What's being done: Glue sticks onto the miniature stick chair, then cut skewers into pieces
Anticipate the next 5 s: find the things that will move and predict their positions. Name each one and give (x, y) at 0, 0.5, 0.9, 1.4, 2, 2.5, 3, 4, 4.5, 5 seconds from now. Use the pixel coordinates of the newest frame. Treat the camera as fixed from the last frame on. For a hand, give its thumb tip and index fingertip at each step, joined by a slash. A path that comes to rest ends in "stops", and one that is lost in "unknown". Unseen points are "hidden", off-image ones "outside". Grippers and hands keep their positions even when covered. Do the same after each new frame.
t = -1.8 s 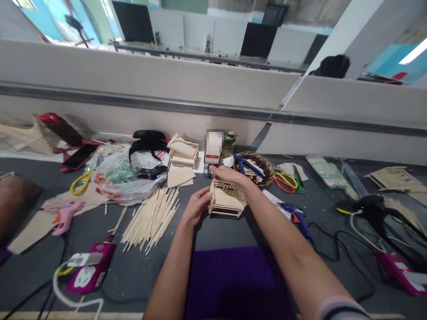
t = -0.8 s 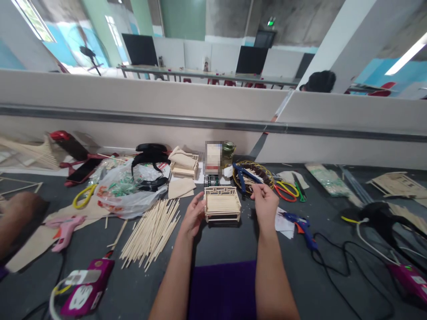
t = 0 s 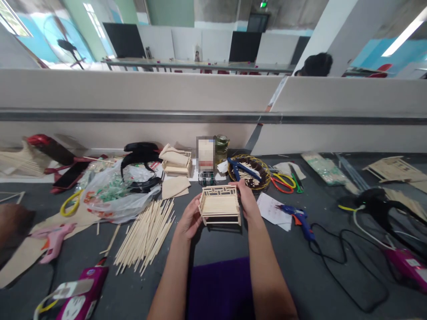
miniature wooden stick chair with lattice back: (220, 204) (219, 203) (216, 199) (212, 194) (212, 194) (213, 194) stops
left hand: (201, 199)/(204, 194) (201, 199)/(203, 194) (198, 197)/(199, 193) (196, 198)/(192, 189) (195, 196)/(193, 191) (198, 196)/(194, 192) (201, 198)/(196, 192) (203, 212)/(196, 188) (206, 208)/(196, 186) (205, 206)/(195, 186)
right hand: (241, 177)/(228, 185) (248, 175)/(234, 185) (240, 180)/(235, 185) (236, 182)/(230, 186) (233, 190)/(229, 185) (234, 192)/(229, 185) (233, 196)/(228, 187) (232, 197)/(226, 189) (236, 193)/(232, 184) (236, 193)/(231, 184)

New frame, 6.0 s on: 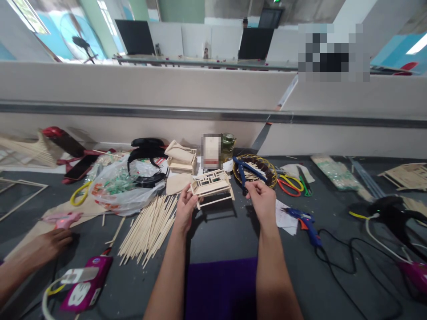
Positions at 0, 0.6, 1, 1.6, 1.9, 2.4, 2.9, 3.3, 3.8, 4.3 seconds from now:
miniature wooden stick chair with lattice back: (213, 188) (211, 187) (220, 192) (223, 192) (223, 192) (224, 192) (222, 192) (219, 193) (218, 192) (210, 184)
left hand: (197, 195)/(192, 184) (192, 189)/(202, 192) (200, 195)/(220, 204) (202, 196)/(223, 207) (203, 196)/(224, 207) (207, 197)/(222, 203) (204, 198)/(218, 202) (202, 198)/(219, 203) (201, 198)/(218, 200) (195, 197)/(211, 195)
right hand: (246, 183)/(245, 187) (234, 187)/(231, 181) (242, 183)/(238, 179) (243, 183)/(241, 179) (244, 183)/(241, 178) (245, 183)/(242, 177) (245, 186)/(242, 179) (242, 194)/(238, 186) (239, 195)/(241, 179) (232, 198)/(230, 203)

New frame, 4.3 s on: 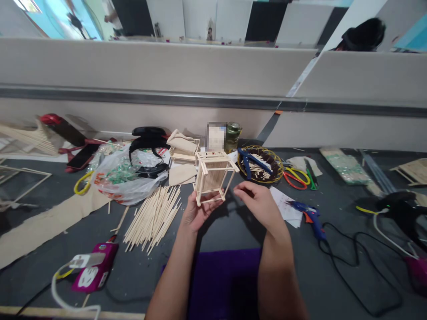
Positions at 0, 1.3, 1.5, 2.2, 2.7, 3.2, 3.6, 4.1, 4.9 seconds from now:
miniature wooden stick chair with lattice back: (214, 176) (215, 176) (220, 178) (226, 172) (226, 173) (227, 173) (227, 174) (227, 175) (221, 182)
left hand: (198, 189)/(215, 187) (198, 184)/(211, 188) (198, 185)/(213, 188) (213, 193)/(208, 186) (213, 193)/(208, 186) (212, 192)/(208, 186) (212, 192)/(208, 186) (211, 193)/(206, 184) (189, 183)/(200, 177)
right hand: (236, 190)/(234, 195) (241, 180)/(239, 179) (246, 178)/(246, 170) (252, 175)/(251, 176) (251, 175)/(250, 176) (251, 176)/(251, 177) (253, 175)/(251, 178) (253, 175)/(251, 179) (247, 175)/(235, 183)

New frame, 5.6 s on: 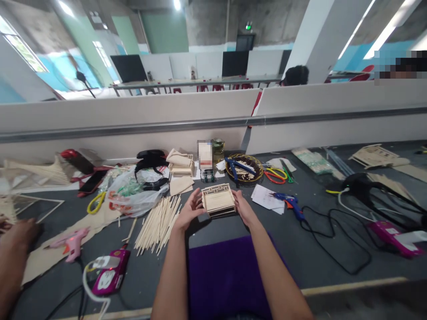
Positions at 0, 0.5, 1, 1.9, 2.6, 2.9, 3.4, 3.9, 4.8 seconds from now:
left hand: (206, 210)/(201, 188) (196, 228)/(196, 224) (198, 234)/(195, 224) (206, 243)/(203, 228) (214, 247)/(218, 235) (214, 243)/(218, 237) (213, 242)/(215, 237) (214, 241)/(216, 236) (198, 209)/(193, 201)
right hand: (237, 187)/(226, 190) (257, 194)/(242, 191) (253, 197)/(243, 200) (246, 199)/(245, 195) (247, 200)/(246, 195) (246, 201)/(244, 195) (246, 202)/(244, 196) (247, 201)/(245, 195) (246, 198)/(244, 196)

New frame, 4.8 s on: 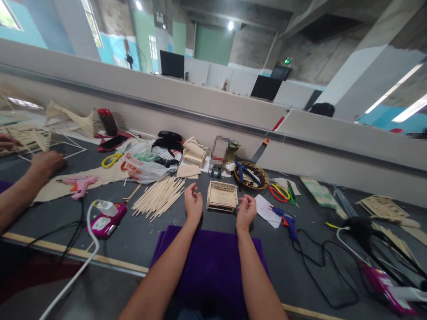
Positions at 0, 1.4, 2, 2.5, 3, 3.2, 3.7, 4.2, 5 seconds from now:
left hand: (198, 193)/(196, 184) (201, 193)/(199, 184) (201, 192)/(199, 181) (203, 189)/(201, 188) (210, 190)/(208, 192) (213, 191)/(211, 192) (211, 190)/(210, 192) stops
right hand: (246, 197)/(244, 196) (243, 200)/(246, 199) (250, 198)/(258, 192) (247, 197)/(245, 195) (240, 196)/(237, 198) (241, 195)/(237, 198) (242, 195)/(237, 196) stops

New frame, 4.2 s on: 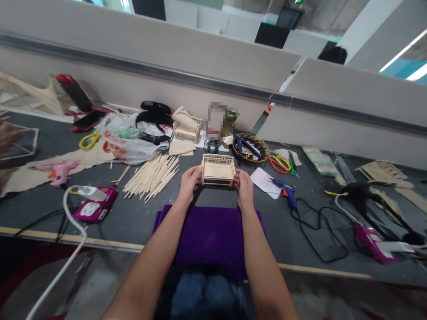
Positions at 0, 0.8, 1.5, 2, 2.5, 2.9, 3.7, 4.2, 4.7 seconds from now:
left hand: (203, 166)/(204, 168) (203, 166)/(204, 167) (201, 165)/(202, 168) (203, 170)/(201, 167) (204, 170)/(203, 167) (204, 170)/(204, 167) (211, 174)/(209, 166) stops
right hand: (241, 170)/(235, 170) (242, 170)/(236, 170) (242, 169)/(235, 171) (241, 170)/(234, 170) (243, 170)/(235, 171) (243, 169)/(234, 172) (242, 170)/(235, 171) (238, 171)/(234, 171) (229, 170)/(227, 172)

